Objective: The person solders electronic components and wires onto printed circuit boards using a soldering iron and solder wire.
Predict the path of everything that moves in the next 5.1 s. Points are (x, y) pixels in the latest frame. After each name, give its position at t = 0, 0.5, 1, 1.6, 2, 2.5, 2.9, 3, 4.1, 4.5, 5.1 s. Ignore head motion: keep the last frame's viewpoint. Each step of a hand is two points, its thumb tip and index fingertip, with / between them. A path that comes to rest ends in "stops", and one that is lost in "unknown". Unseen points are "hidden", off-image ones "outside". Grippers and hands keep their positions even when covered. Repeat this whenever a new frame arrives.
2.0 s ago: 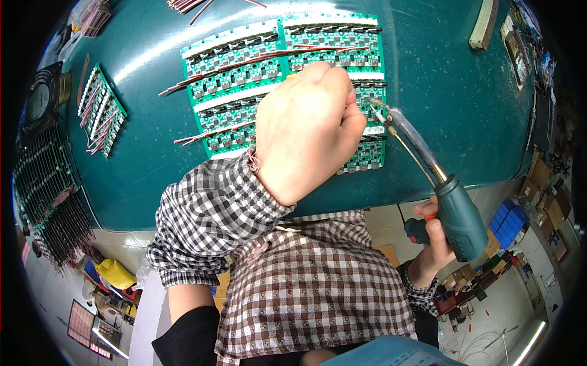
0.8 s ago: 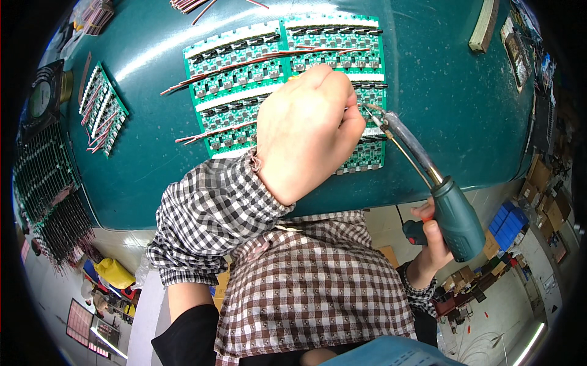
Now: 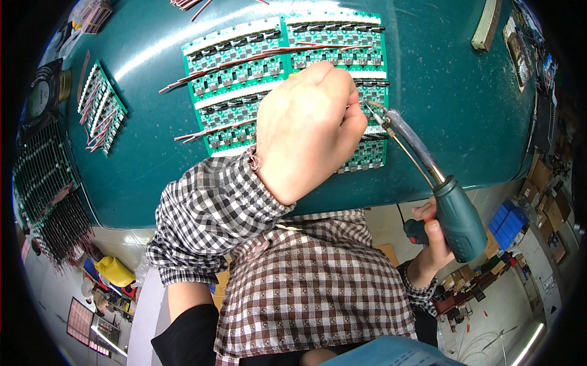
right hand: (428, 223)/(439, 190) (427, 223)/(439, 190) (428, 220)/(438, 190) (428, 223)/(438, 189) (428, 222)/(436, 192) (428, 223)/(439, 190) (425, 225)/(436, 197) (424, 224)/(436, 196) (417, 223)/(441, 189) (415, 222)/(438, 190) (429, 224)/(437, 193)

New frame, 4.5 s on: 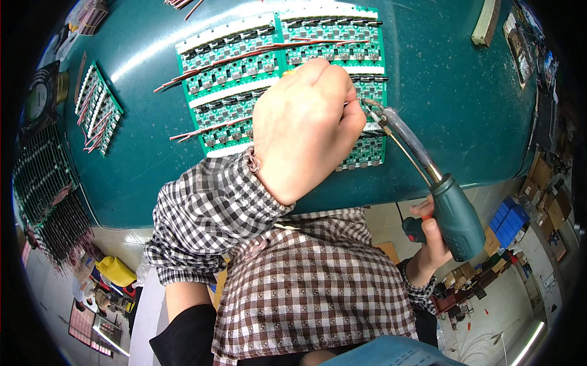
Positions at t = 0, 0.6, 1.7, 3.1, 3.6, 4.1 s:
green soldering gun: (442, 185) (448, 187) (479, 141) (479, 140) (480, 159) (479, 181)
red and white lead wire: (347, 104) (346, 103) (308, 106) hidden hidden hidden
red and white lead wire: hidden hidden outside hidden hidden (351, 103)
right hand: (414, 221)/(438, 188) (428, 224)/(437, 191) (476, 170)/(458, 149) (478, 169)/(458, 146) (478, 192)/(458, 166) (473, 216)/(460, 186)

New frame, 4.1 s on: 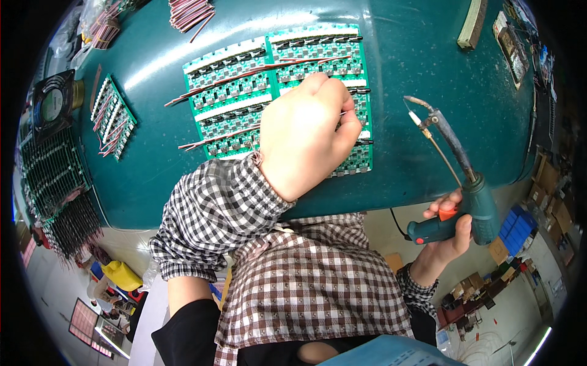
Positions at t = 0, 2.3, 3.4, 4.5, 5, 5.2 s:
green soldering gun: (474, 184) (441, 189) (514, 189) (454, 190) (430, 191) (423, 192)
red and white lead wire: (341, 114) hidden (308, 124) (340, 123) (328, 124) (323, 124)
left hand: (343, 114)/(340, 108) (341, 110)/(341, 109) (315, 117)/(311, 117) (337, 119)/(336, 118) (324, 122)/(325, 121) (321, 121)/(320, 121)
right hand: (468, 219)/(456, 191) (423, 223)/(432, 195) (496, 212)/(502, 188) (447, 226)/(444, 191) (415, 229)/(418, 204) (407, 227)/(412, 205)

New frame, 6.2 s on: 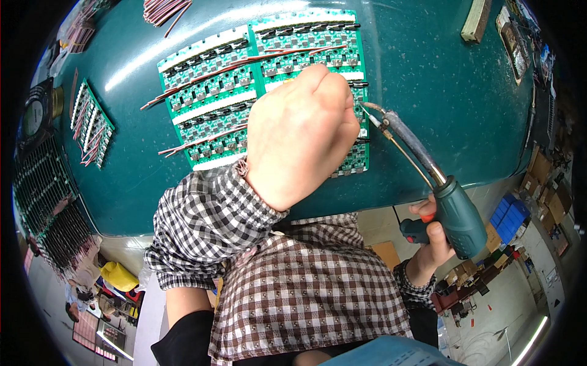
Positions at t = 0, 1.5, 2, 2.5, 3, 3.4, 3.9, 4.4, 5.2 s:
green soldering gun: (447, 188) (442, 187) (441, 187) (443, 189) (446, 190) (438, 190) (436, 189) (435, 188) (462, 166)
red and white lead wire: hidden hidden hidden hidden (333, 109) (333, 110) (334, 109) (334, 109) (321, 113)
right hand: (430, 227)/(435, 189) (420, 227)/(431, 197) (415, 227)/(431, 196) (418, 228)/(432, 195) (425, 228)/(431, 198) (413, 229)/(429, 195) (411, 228)/(428, 194) (409, 228)/(429, 193) (458, 201)/(442, 170)

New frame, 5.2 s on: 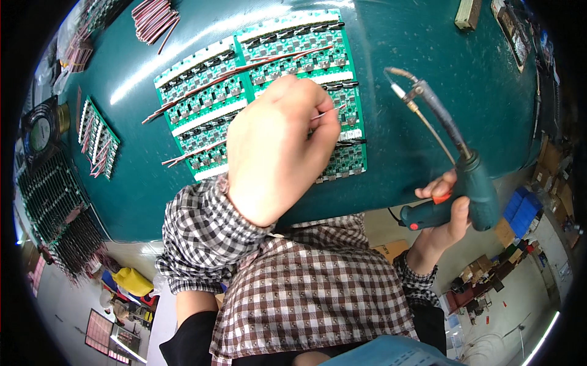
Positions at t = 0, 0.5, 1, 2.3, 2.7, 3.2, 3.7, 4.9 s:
green soldering gun: (469, 163) (474, 146) (479, 146) (496, 132) (485, 110) (487, 111) (466, 157) (429, 136)
large green circuit board panel: (252, 101) (252, 101) (260, 104) (263, 118) (263, 118) (263, 118) (263, 118) (273, 98)
red and white lead wire: (319, 116) (308, 115) (301, 113) stops
red and white lead wire: (167, 38) (167, 38) (167, 38) (167, 38) (185, 33) (180, 41) (265, 160) hidden
left hand: (321, 114)/(320, 110) (291, 123)/(286, 125) (314, 68)/(300, 9) (176, 105)/(158, 81) (183, 36)/(173, 38) (176, 30)/(173, 31) (277, 147)/(274, 141) (275, 122)/(276, 119)
right hand: (466, 199)/(449, 167) (477, 183)/(450, 155) (479, 181)/(455, 154) (498, 162)/(474, 142) (490, 136)/(466, 122) (492, 138)/(465, 121) (470, 191)/(442, 167) (442, 174)/(407, 154)

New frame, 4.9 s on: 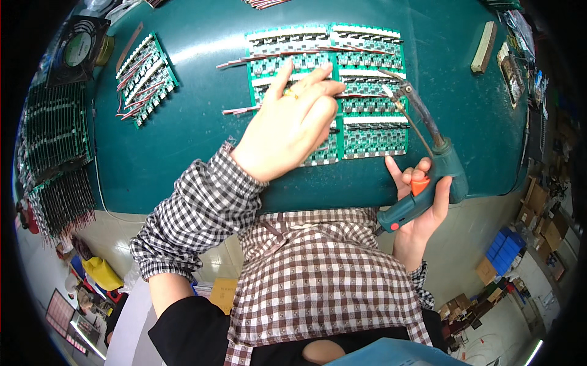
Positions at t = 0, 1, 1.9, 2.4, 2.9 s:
green soldering gun: (443, 148) (441, 136) (451, 193) (431, 198) (424, 198)
large green circuit board panel: (336, 91) (334, 80) (329, 78) stops
left hand: (322, 118)/(329, 112) (323, 141)/(328, 136) (327, 132)/(326, 129) stops
right hand: (452, 180)/(425, 163) (453, 171)/(424, 151) (444, 229)/(438, 196) (416, 233)/(416, 213) (400, 233)/(424, 201)

